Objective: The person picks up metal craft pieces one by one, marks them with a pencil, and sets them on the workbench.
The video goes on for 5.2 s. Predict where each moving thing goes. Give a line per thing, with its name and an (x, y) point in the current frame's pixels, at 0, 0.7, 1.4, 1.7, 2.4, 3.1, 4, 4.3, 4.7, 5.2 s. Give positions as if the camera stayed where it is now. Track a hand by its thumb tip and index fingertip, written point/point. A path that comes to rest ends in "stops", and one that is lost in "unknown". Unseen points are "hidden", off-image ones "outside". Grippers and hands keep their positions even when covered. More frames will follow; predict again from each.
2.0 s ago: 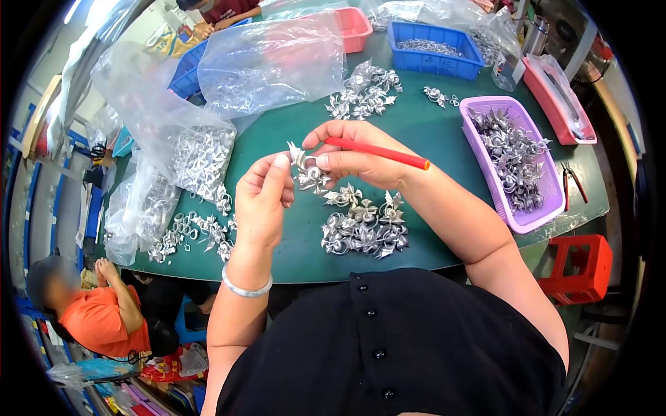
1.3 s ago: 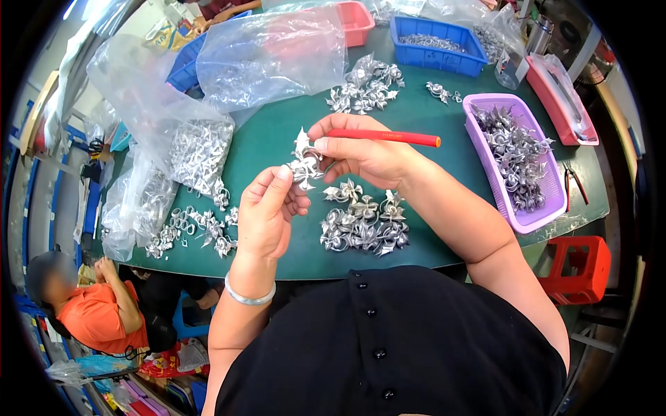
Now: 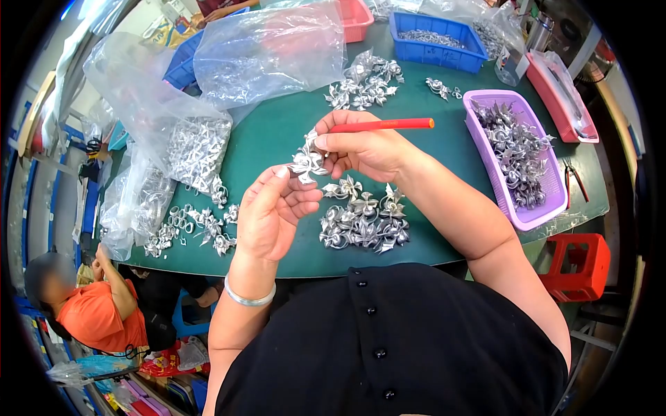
red pencil: (377, 125) (380, 137) (386, 139) (388, 144) (382, 169) (384, 168) (386, 159) (386, 158) (378, 158) (377, 154)
silver metal flower ornament: (309, 159) (308, 158) (305, 161) (304, 163) (304, 165) (302, 166) (303, 167) (303, 166) (302, 165) (299, 172)
left hand: (276, 170)/(297, 168) (294, 180)/(299, 169) (288, 179)/(294, 168) (283, 177)/(294, 163) (284, 175)/(300, 167) (285, 174)/(302, 172) (290, 174)/(308, 174) (291, 175)/(310, 174) (282, 173)/(297, 171) (281, 175)/(289, 173)

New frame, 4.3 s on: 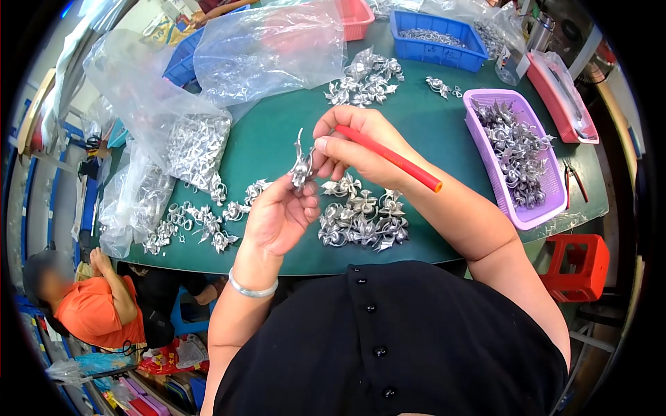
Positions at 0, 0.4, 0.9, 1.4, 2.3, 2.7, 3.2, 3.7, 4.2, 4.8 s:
red pencil: (385, 155) (378, 156) (376, 151) (374, 143) (375, 163) (363, 193) (359, 203) (359, 207) (359, 203) (360, 199)
silver metal flower ornament: (302, 163) (301, 162) (298, 169) (296, 168) (296, 182) (297, 209) (298, 221) stops
left hand: (290, 173)/(309, 171) (281, 169)/(296, 168) (280, 172)/(287, 170) (273, 167)/(283, 169) (273, 180)/(282, 181) (277, 206)/(286, 206) (278, 216)/(288, 216) (282, 218)/(288, 217) (280, 218)/(287, 213) (277, 214)/(289, 213)
right hand: (321, 142)/(319, 141) (319, 142)/(322, 142) (318, 139)/(323, 136) (318, 138)/(322, 141) (317, 162)/(321, 151) (318, 193)/(317, 175) (316, 203)/(315, 188) (316, 205)/(316, 191) (313, 203)/(316, 186) (313, 200)/(314, 182)

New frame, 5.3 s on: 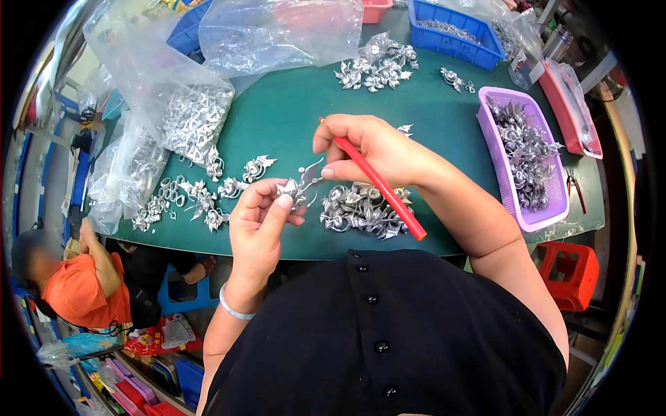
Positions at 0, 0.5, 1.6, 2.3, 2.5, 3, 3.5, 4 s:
red pencil: (375, 178) (361, 180) (363, 184) (370, 178) (371, 180) (370, 181) (370, 171) (375, 166)
left hand: (286, 197)/(287, 184) (281, 198)/(283, 183) (282, 198)/(287, 180) (276, 205)/(271, 194) (275, 207)/(264, 190) (279, 207)/(259, 181) (283, 210)/(254, 180) (287, 210)/(261, 180)
right hand: (327, 175)/(325, 154) (324, 171)/(321, 147) (325, 171)/(322, 150) (327, 168)/(321, 143) (327, 170)/(320, 144) (329, 168)/(321, 145) (327, 162)/(319, 139) (331, 162)/(323, 138)

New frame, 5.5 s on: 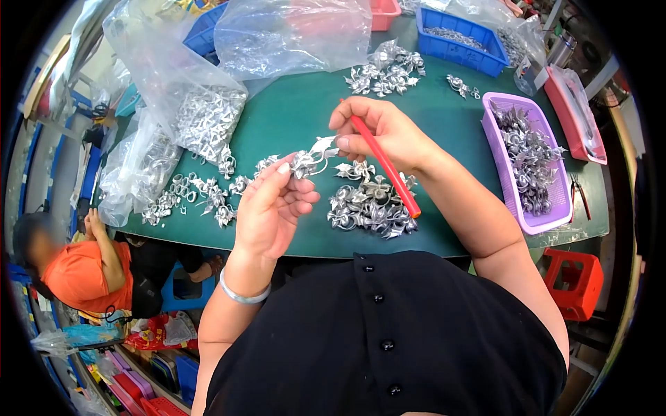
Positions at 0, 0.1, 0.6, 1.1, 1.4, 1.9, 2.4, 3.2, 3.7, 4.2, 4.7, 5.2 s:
red pencil: (382, 159) (382, 159) (384, 157) (391, 170) (415, 87) (383, 106) (381, 106) (420, 141) (430, 157) (426, 194) (419, 204) (409, 197)
silver metal flower ornament: (313, 158) (312, 157) (313, 155) (328, 176) (336, 193) (342, 190) (342, 190) hidden hidden hidden hidden hidden
silver metal flower ornament: hidden hidden hidden hidden (399, 141) (399, 141) (399, 141) (396, 142) (370, 150) (359, 178) (357, 182) (353, 179)
left hand: (279, 166)/(297, 160) (278, 165)/(296, 161) (277, 161)/(293, 167) (304, 176)/(314, 170) (321, 189)/(327, 180) (326, 188)/(329, 179) (321, 197)/(320, 181) (315, 196)/(321, 187) (318, 181)/(327, 172) (335, 185)/(352, 182) (331, 186)/(351, 184) (321, 178)/(344, 185)
right hand: (339, 143)/(334, 130) (340, 143)/(334, 130) (344, 143)/(336, 130) (354, 149)/(355, 138) (420, 78)/(422, 73) (394, 93)/(386, 82) (392, 92)/(384, 82) (421, 132)/(418, 125) (402, 139)/(417, 126) (394, 168)/(406, 152) (389, 173)/(401, 156) (379, 165)/(389, 150)

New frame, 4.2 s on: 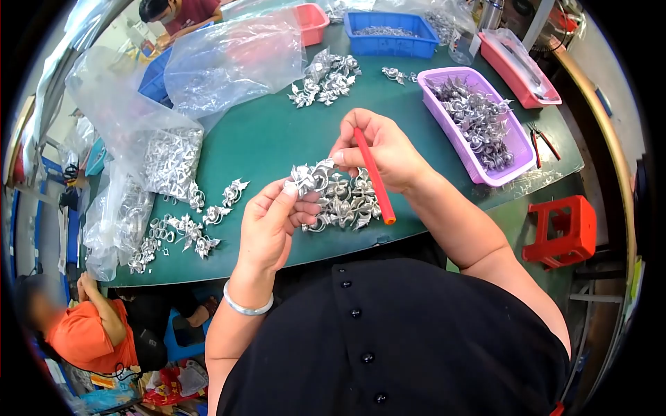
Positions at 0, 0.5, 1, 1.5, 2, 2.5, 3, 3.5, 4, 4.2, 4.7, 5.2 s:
red pencil: (373, 172) (368, 181) (358, 179) (353, 174) (371, 177) (367, 179) (372, 179) (381, 178) (369, 138) (333, 113) (318, 98) (384, 142)
silver metal flower ornament: hidden hidden hidden hidden hidden hidden hidden hidden hidden hidden (315, 70) (324, 136)
left hand: (289, 186)/(305, 181) (286, 188)/(304, 183) (277, 184)/(299, 186) (274, 183)/(295, 187) (289, 191)/(290, 172) (289, 194)/(289, 172) (289, 198)/(288, 177) (292, 196)/(296, 181) (308, 194)/(309, 184) (307, 199)/(307, 183) (293, 207)/(286, 191) (285, 179)/(291, 166)
right hand: (336, 156)/(345, 140) (332, 161)/(340, 144) (324, 158)/(329, 142) (318, 155)/(325, 142) (330, 158)/(333, 141) (329, 161)/(333, 142) (332, 163)/(333, 144) (342, 162)/(343, 143) (344, 126)/(349, 119) (328, 102)/(334, 93) (325, 81)/(323, 74) (351, 123)/(356, 113)

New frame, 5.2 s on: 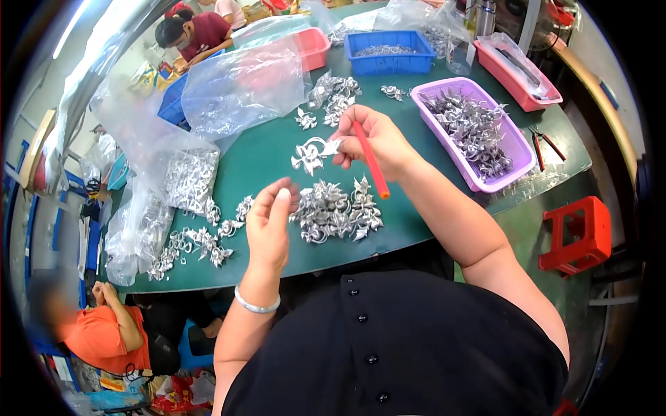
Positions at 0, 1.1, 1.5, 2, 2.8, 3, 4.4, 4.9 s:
red pencil: (369, 156) (360, 214) (342, 183) (323, 166) (326, 159) (327, 163) (313, 173) (313, 173)
silver metal flower ornament: (315, 154) (308, 200) (297, 179) (265, 174) (271, 168) (273, 170) (270, 177) (266, 177)
left hand: (283, 193)/(290, 182) (275, 205)/(291, 206) (273, 188)/(291, 191) (249, 189)/(261, 184) (249, 180)/(262, 182) (249, 182)/(264, 185) (252, 187)/(265, 188) (255, 191)/(264, 190)
right hand: (338, 141)/(342, 132) (333, 195)/(339, 181) (312, 154)/(316, 141) (280, 150)/(279, 141) (289, 148)/(283, 139) (289, 150)/(283, 141) (286, 162)/(280, 151) (284, 163)/(278, 149)

